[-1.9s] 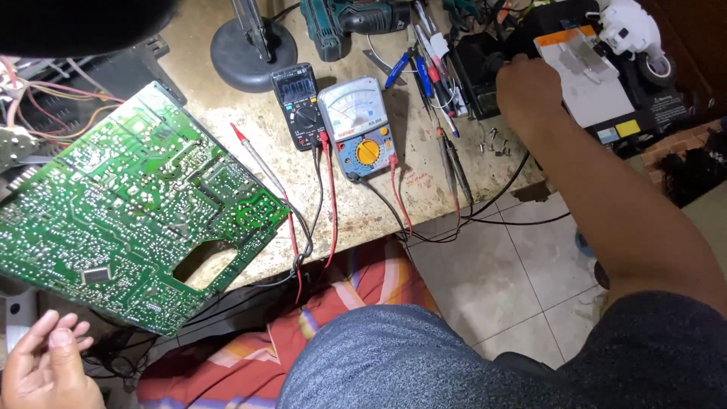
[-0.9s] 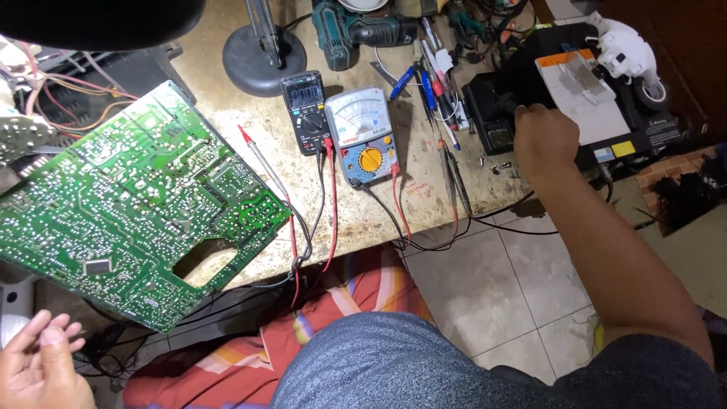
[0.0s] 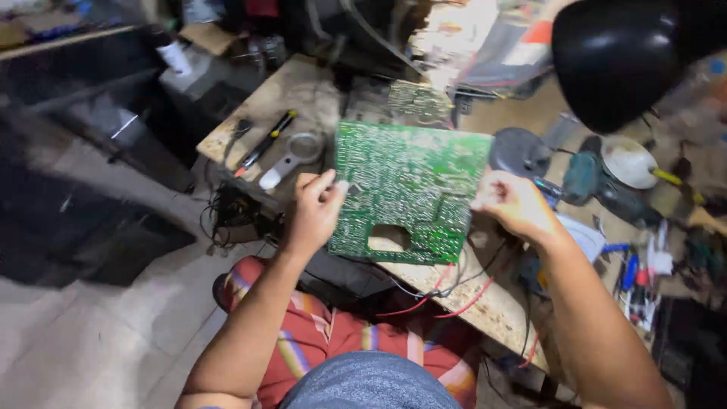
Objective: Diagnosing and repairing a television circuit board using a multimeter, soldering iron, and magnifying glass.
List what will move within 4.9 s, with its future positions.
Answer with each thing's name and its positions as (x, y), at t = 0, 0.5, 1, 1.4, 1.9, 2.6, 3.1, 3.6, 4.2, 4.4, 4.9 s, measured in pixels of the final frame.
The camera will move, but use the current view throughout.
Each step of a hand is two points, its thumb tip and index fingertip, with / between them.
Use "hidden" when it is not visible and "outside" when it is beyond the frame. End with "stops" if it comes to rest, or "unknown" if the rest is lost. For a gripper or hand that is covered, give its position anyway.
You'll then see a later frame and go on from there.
television circuit board: (407, 193) (412, 235) (396, 221) (425, 234) (420, 185) (401, 151) (401, 146) (398, 145) (408, 155) stops
small blue capacitor: hidden hidden hidden hidden hidden hidden hidden hidden (419, 232) (425, 233) (454, 253)
left hand: (344, 188)/(332, 176) (332, 265)/(311, 237) (242, 222)/(280, 185) (316, 216)/(330, 212) (313, 182)/(315, 160) (333, 192)/(318, 152) (412, 199)/(414, 199) (421, 186)/(413, 186) (412, 227)/(414, 236) (417, 230)/(418, 235) (447, 255)/(448, 251)
right hand: (476, 212)/(482, 194) (491, 265)/(497, 252) (464, 251)/(478, 241) (491, 263)/(502, 261) (498, 188)/(510, 191) (468, 169)/(476, 172) (446, 246)/(450, 242) (447, 252)/(452, 248) (456, 262)/(462, 256) (468, 269)/(474, 261) (619, 312)/(629, 307)

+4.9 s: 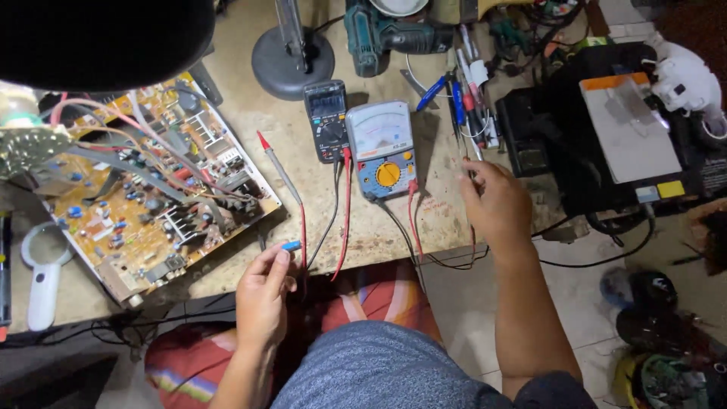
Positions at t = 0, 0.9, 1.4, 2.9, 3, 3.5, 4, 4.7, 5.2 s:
small blue capacitor: (292, 245) (263, 285) (217, 300) (169, 328) (170, 335) (178, 342) (226, 331) (304, 256) (299, 242)
wooden paintbrush with red tip: (500, 6) (475, 6) (417, 120) (199, 362) (190, 372) (256, 357) (432, 276) (437, 141) (423, 172)
left hand: (282, 258)/(287, 246) (255, 301)/(257, 283) (203, 315)/(183, 283) (153, 334)/(170, 333) (156, 337)/(173, 337) (164, 349)/(178, 344) (216, 347)/(224, 326) (298, 271)/(299, 256) (299, 256)/(295, 242)
right hand: (462, 181)/(468, 168) (466, 21)/(480, 20) (427, 119)/(425, 93) (209, 351)/(200, 341) (204, 363)/(195, 350) (267, 353)/(257, 334) (450, 267)/(452, 233) (444, 133)/(441, 121) (426, 217)/(422, 205)

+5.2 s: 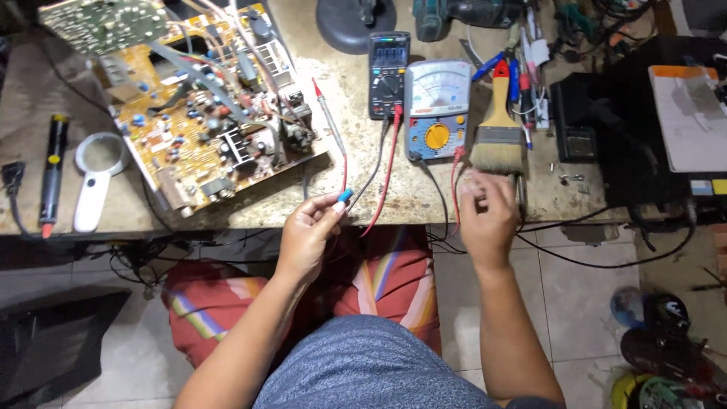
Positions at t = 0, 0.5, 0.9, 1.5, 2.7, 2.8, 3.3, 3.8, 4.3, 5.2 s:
small blue capacitor: (344, 195) (374, 205) (370, 193) (365, 188) hidden hidden hidden hidden (367, 195) (367, 195)
white magnifying glass: (97, 176) (97, 176) (97, 176) (85, 181) (360, 221) (362, 219) (361, 220) (361, 221) (218, 275) (62, 183)
left hand: (343, 209)/(339, 196) (371, 215)/(367, 201) (286, 234)/(266, 215) (95, 199)/(65, 190) (337, 231)/(341, 211) (337, 231)/(341, 210) (342, 234)/(339, 213) (344, 238)/(339, 215) (223, 291)/(193, 273) (83, 203)/(58, 192)
right hand: (473, 187)/(470, 174) (377, 213)/(379, 199) (368, 198)/(371, 188) (366, 198)/(370, 179) (369, 206)/(378, 203) (370, 206)/(373, 194) (370, 205)/(374, 197) (369, 207)/(372, 194) (380, 192)/(393, 169) (392, 112)/(392, 100)

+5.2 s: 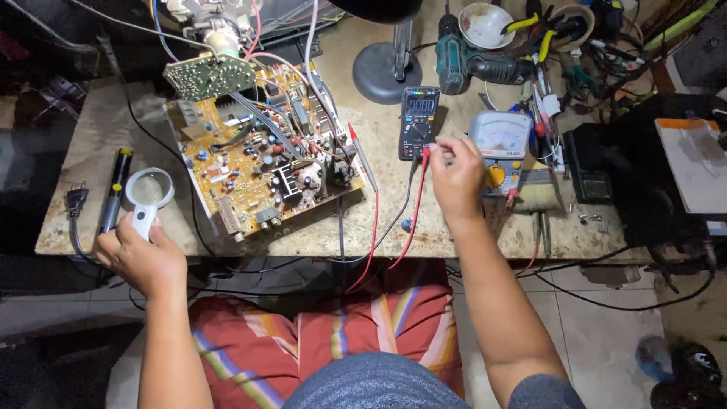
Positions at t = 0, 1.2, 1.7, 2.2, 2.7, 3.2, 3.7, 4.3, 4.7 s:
gray test probe with black tip: (109, 55) (109, 55) (109, 58) (108, 62) (108, 66) (107, 53) (96, 165) (225, 304) (251, 311)
left hand: (155, 226)/(136, 215) (149, 198)/(122, 193) (134, 69)/(107, 58) (125, 61)/(105, 54) (118, 65)/(100, 42) (113, 75)/(98, 30) (93, 160)/(51, 101) (221, 300)/(217, 255) (252, 306)/(252, 267)
right hand: (439, 151)/(440, 141) (395, 153)/(430, 122) (397, 149)/(433, 123) (400, 150)/(434, 122) (400, 150)/(437, 121) (400, 147)/(440, 119) (407, 145)/(446, 121) (419, 135)/(429, 119) (413, 136)/(437, 118)

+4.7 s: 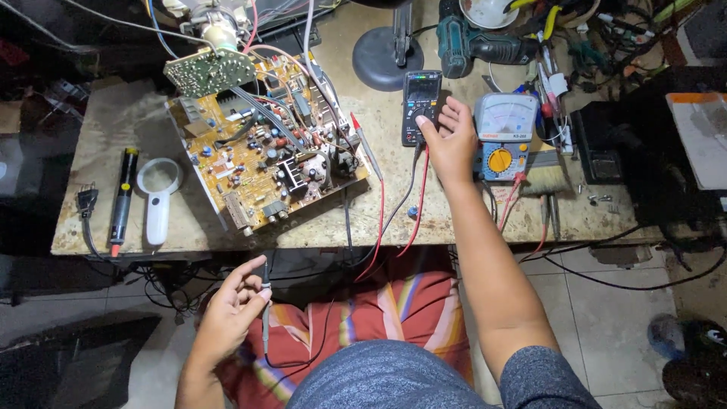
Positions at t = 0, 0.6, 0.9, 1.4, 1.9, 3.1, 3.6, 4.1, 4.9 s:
gray test probe with black tip: (266, 304) (288, 308) (288, 310) (289, 310) (291, 312) (347, 266) stops
left hand: (266, 299)/(264, 261) (290, 301)/(292, 269) (291, 303)/(293, 272) (290, 303)/(293, 272) (293, 304)/(296, 273) (349, 269)/(352, 245) stops
right hand: (421, 123)/(445, 103) (423, 122)/(420, 116) (420, 121)/(419, 119) (422, 113)/(425, 122) (441, 122)/(439, 121) (449, 105)/(438, 101) stops

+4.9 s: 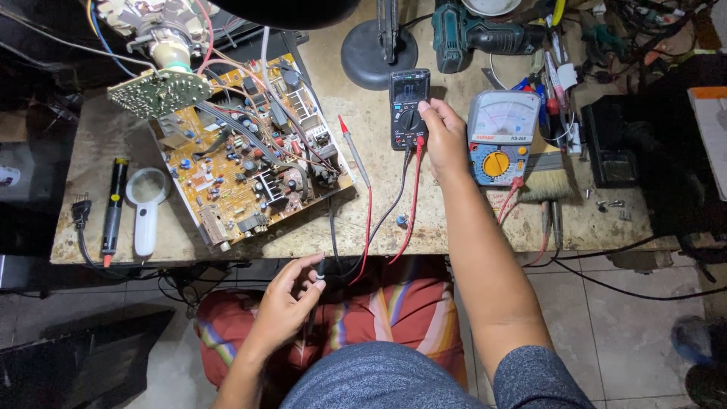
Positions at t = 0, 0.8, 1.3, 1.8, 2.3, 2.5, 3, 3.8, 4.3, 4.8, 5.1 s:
small blue capacitor: (401, 222) (401, 222) (401, 222) (401, 222) (401, 222) (401, 222) (396, 218) (388, 213) (396, 217) (404, 213) (404, 215)
black digital multimeter: (409, 109) (410, 110) (409, 110) (409, 105) (389, 123) stops
gray test probe with black tip: (318, 283) (318, 283) (317, 284) (318, 283) (322, 294) (322, 289) (293, 306) (374, 226) (368, 228) (385, 228) (387, 226)
gray test probe with red tip: (353, 150) (353, 150) (353, 150) (353, 150) (353, 150) (353, 150) (341, 138) (427, 214) (426, 219) (431, 210) (433, 213)
left hand: (320, 288)/(324, 259) (319, 288)/(323, 259) (319, 288)/(323, 261) (319, 288)/(324, 259) (325, 295)/(325, 264) (327, 292)/(322, 260) (294, 302)/(277, 273) (386, 231)/(381, 209) (396, 229)/(395, 216) (387, 227)/(397, 209) (389, 229)/(396, 209)
right hand: (425, 108)/(417, 104) (426, 112)/(416, 104) (425, 109)/(416, 104) (430, 102)/(425, 97) (447, 219)/(436, 227) (401, 289)/(398, 280) (346, 159)/(350, 146) (409, 233)/(406, 218) (398, 233)/(401, 217) (408, 221)/(409, 212) (407, 223)/(408, 211)

